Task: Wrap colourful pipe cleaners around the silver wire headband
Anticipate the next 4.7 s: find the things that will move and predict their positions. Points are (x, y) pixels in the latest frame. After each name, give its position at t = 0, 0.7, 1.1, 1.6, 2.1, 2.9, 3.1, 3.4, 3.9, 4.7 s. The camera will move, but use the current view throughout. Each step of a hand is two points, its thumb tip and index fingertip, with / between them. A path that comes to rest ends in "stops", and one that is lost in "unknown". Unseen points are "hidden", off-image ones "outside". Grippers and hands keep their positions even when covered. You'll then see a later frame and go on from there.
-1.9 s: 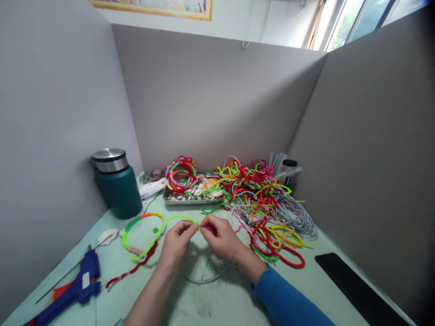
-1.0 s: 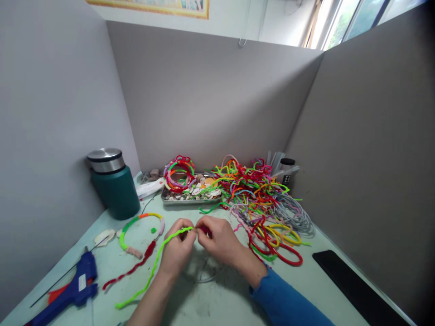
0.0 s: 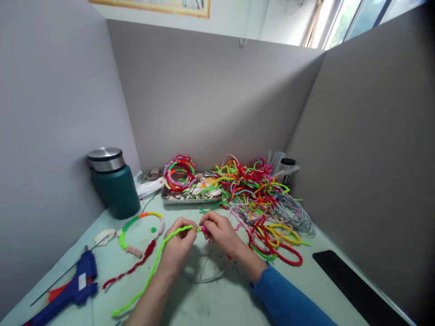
neon green pipe cleaner: (156, 264) (159, 253) (157, 255) (159, 241) (164, 221) (154, 227) (159, 236) (158, 225) (171, 219) (168, 235)
left hand: (195, 229)/(194, 229) (202, 229)/(199, 232) (200, 224)/(200, 231) (198, 223)/(197, 232) (198, 225)/(198, 227) (198, 227)/(202, 224) (198, 227)/(200, 223) (200, 227)/(204, 225) (200, 226)/(203, 226) (202, 230)/(204, 228)

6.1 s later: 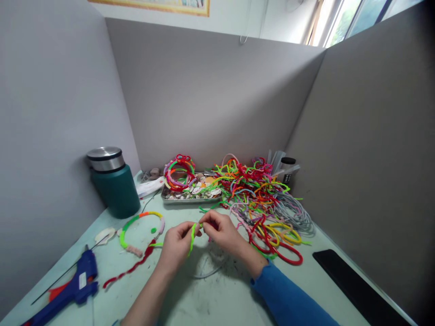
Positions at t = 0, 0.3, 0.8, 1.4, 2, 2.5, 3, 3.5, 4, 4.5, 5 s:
neon green pipe cleaner: (190, 248) (185, 244) (186, 238) (169, 200) (157, 238) (157, 248) (189, 256) (191, 254) (194, 247) (182, 242) (159, 235)
left hand: (200, 225)/(202, 232) (199, 227)/(200, 237) (198, 226)/(192, 231) (172, 211)/(196, 213) (199, 229)/(202, 221) (200, 227)/(203, 227) (204, 226)/(203, 233) (203, 233)/(202, 233) (204, 232)/(201, 229) (191, 218)/(191, 233) (201, 225)/(197, 223)

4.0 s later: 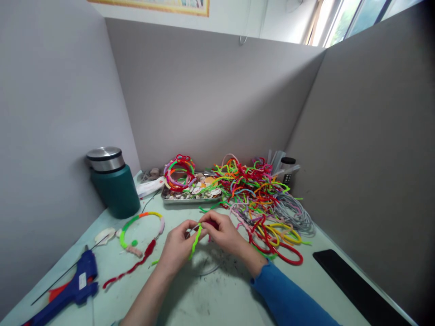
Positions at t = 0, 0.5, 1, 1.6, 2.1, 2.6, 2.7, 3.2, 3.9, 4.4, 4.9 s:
neon green pipe cleaner: (194, 247) (182, 243) (159, 236) (165, 227) (166, 229) (169, 223) (169, 226) (161, 243) (195, 247) (192, 239) (178, 236)
left hand: (204, 232)/(201, 229) (191, 218)/(191, 233) (201, 226)/(197, 223) (197, 222)/(191, 236) (197, 221)/(193, 237) (198, 227)/(201, 219) (197, 228)/(202, 220) (199, 226)/(201, 225) (204, 232)/(202, 220) (199, 224)/(197, 225) (187, 215)/(192, 215)

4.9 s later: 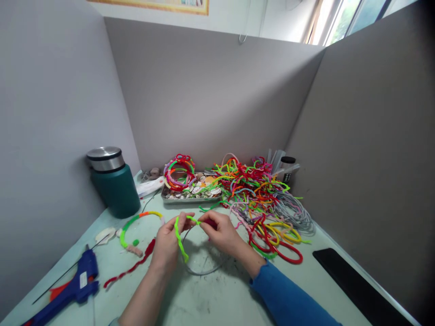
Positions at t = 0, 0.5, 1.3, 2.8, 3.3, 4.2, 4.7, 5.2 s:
neon green pipe cleaner: (178, 235) (156, 235) (170, 220) (160, 241) (195, 251) (189, 249) (167, 231) (165, 230)
left hand: (187, 214)/(192, 214) (197, 223)/(194, 216) (195, 221)/(190, 234) (199, 225)/(202, 224) (201, 231)/(200, 229) (190, 217)/(199, 234) (203, 226)/(201, 231) (195, 222)/(187, 236)

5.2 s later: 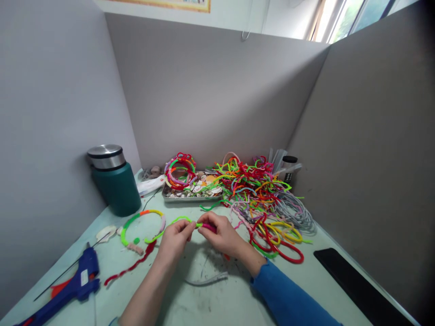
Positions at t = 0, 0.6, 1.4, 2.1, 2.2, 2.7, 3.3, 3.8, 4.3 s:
neon green pipe cleaner: (167, 229) (167, 231) (178, 219) (160, 244) (160, 244) (199, 240) (200, 243) (190, 245) (166, 224)
left hand: (197, 221)/(189, 235) (198, 223)/(191, 237) (197, 226)/(203, 219) (200, 225)/(202, 227) (200, 225)/(201, 229) (204, 230)/(204, 231) (202, 229)/(203, 228) (195, 219)/(197, 229) (193, 218)/(197, 231)

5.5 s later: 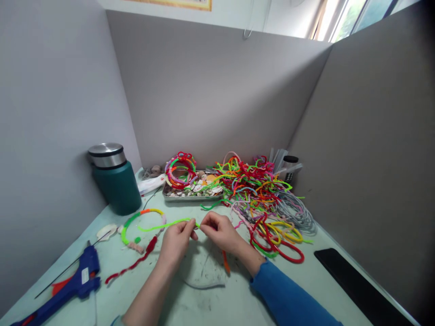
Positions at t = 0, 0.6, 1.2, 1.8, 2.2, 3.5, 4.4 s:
neon green pipe cleaner: (168, 225) (177, 213) (170, 229) (203, 235) (189, 266) (174, 217) (176, 217)
left hand: (196, 220)/(196, 236) (198, 226)/(204, 220) (202, 225)/(205, 229) (204, 233)/(205, 233) (204, 232)/(205, 234) (200, 217)/(202, 239) (201, 224)/(203, 221)

